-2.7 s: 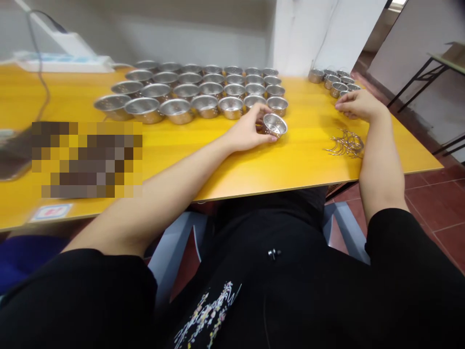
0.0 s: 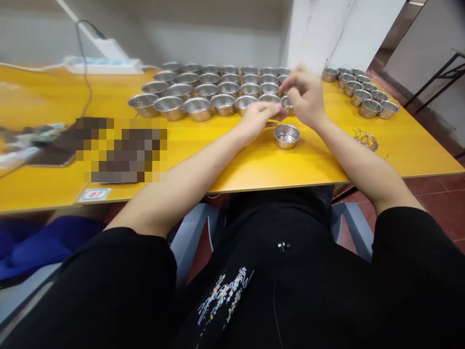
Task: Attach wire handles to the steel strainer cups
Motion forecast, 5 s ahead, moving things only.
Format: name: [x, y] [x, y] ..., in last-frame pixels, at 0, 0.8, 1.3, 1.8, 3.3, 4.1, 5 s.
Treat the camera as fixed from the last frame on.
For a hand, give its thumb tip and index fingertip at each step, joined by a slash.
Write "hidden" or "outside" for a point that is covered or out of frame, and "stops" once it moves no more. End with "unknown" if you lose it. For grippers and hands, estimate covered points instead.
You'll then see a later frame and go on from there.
perforated steel strainer cup: [286, 137] [286, 137] [286, 137] [285, 134] [280, 122] stops
curved wire handle: [284, 103] [284, 104] [286, 118] [294, 104] [300, 95] [286, 106] [287, 107]
left hand: [286, 101]/[279, 114] [288, 116]/[278, 117] [290, 121]/[279, 123] [285, 150]/[284, 120] [279, 143]/[283, 113] stops
right hand: [281, 90]/[278, 91] [276, 104]/[285, 104] [279, 127]/[292, 121] [284, 100]/[298, 102] [290, 73]/[304, 99] [277, 99]/[300, 110] [273, 98]/[298, 109]

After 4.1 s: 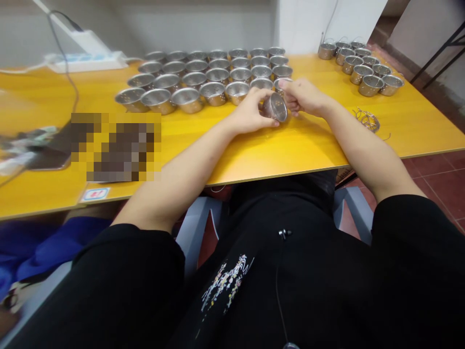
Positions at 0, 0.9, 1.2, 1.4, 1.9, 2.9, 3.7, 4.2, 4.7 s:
left hand: [274, 128]/[275, 99] [276, 128]/[276, 99] [276, 127]/[279, 100] [277, 127]/[278, 100] [277, 127]/[278, 101] [279, 126]/[278, 100] [279, 127]/[278, 102] [280, 127]/[278, 102] [282, 123]/[277, 101]
right hand: [269, 83]/[295, 93] [264, 81]/[293, 92] [266, 81]/[292, 94] [267, 82]/[293, 97] [262, 86]/[290, 100] [260, 94]/[290, 101] [268, 102]/[293, 103] [266, 100]/[292, 103] [266, 99]/[285, 100]

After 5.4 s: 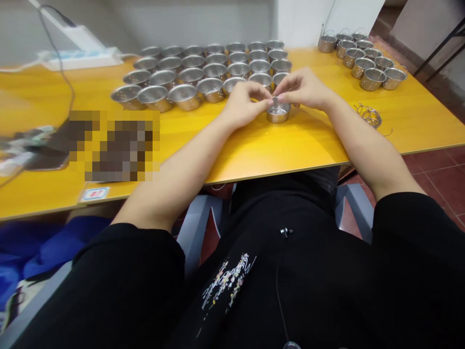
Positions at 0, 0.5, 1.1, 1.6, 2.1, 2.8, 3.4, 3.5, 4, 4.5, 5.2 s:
left hand: [279, 105]/[271, 102] [273, 104]/[268, 101] [281, 100]/[271, 100] [269, 100]/[269, 99] [276, 102]/[269, 103] [277, 98]/[269, 99] [275, 101]/[270, 100] [272, 103]/[270, 100] [274, 104]/[271, 100] stops
right hand: [271, 100]/[283, 99] [273, 106]/[280, 99] [276, 113]/[282, 102] [274, 106]/[282, 99] [271, 108]/[281, 101] [274, 108]/[282, 100] [274, 109]/[282, 99] [274, 109]/[283, 99] [276, 106]/[285, 100] [274, 108]/[282, 101] [271, 106]/[284, 99]

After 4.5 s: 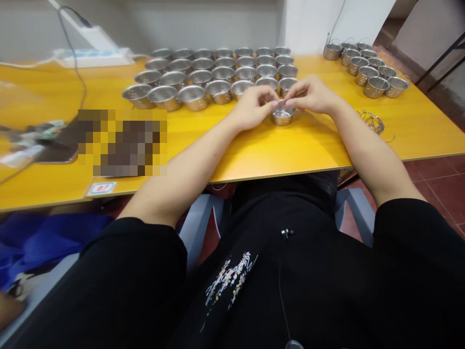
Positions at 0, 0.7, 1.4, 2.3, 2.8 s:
curved wire handle: [282, 103] [284, 104] [290, 112] [281, 116] [282, 117]
left hand: [280, 106]/[276, 106] [282, 108]/[280, 110] [286, 114]/[285, 114] [278, 117]/[280, 126] [278, 122]/[281, 126]
right hand: [279, 111]/[287, 105] [277, 110]/[290, 103] [288, 111]/[297, 118] [285, 113]/[282, 115] [284, 112]/[283, 118]

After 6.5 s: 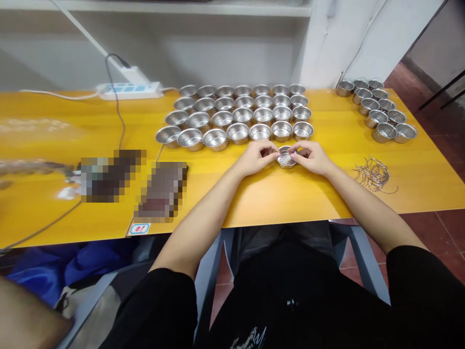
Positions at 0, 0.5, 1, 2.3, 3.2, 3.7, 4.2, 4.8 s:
perforated steel strainer cup: [287, 157] [286, 157] [284, 156] [284, 155] [277, 155] stops
curved wire handle: [286, 153] [285, 152] [289, 151] [292, 152] [291, 150] stops
left hand: [282, 155]/[278, 157] [281, 155]/[276, 157] [289, 172]/[288, 145] [284, 168]/[294, 143] [283, 173]/[284, 137] [283, 171]/[283, 138] stops
right hand: [287, 158]/[286, 156] [289, 153]/[290, 154] [286, 156]/[283, 154] [289, 153]/[303, 158] [287, 148]/[291, 148] [288, 147]/[288, 148] [288, 150]/[288, 150] [289, 153]/[290, 153]

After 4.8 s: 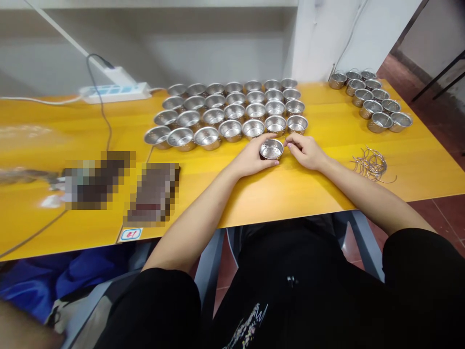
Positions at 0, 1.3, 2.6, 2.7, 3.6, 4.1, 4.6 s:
curved wire handle: [285, 142] [290, 133] [287, 143] [286, 143] [286, 146] stops
right hand: [285, 148]/[286, 148] [290, 133]/[294, 142] [284, 140]/[293, 151] [285, 141]/[293, 151] [283, 147]/[296, 154] [282, 148]/[292, 155] [280, 146]/[297, 153]

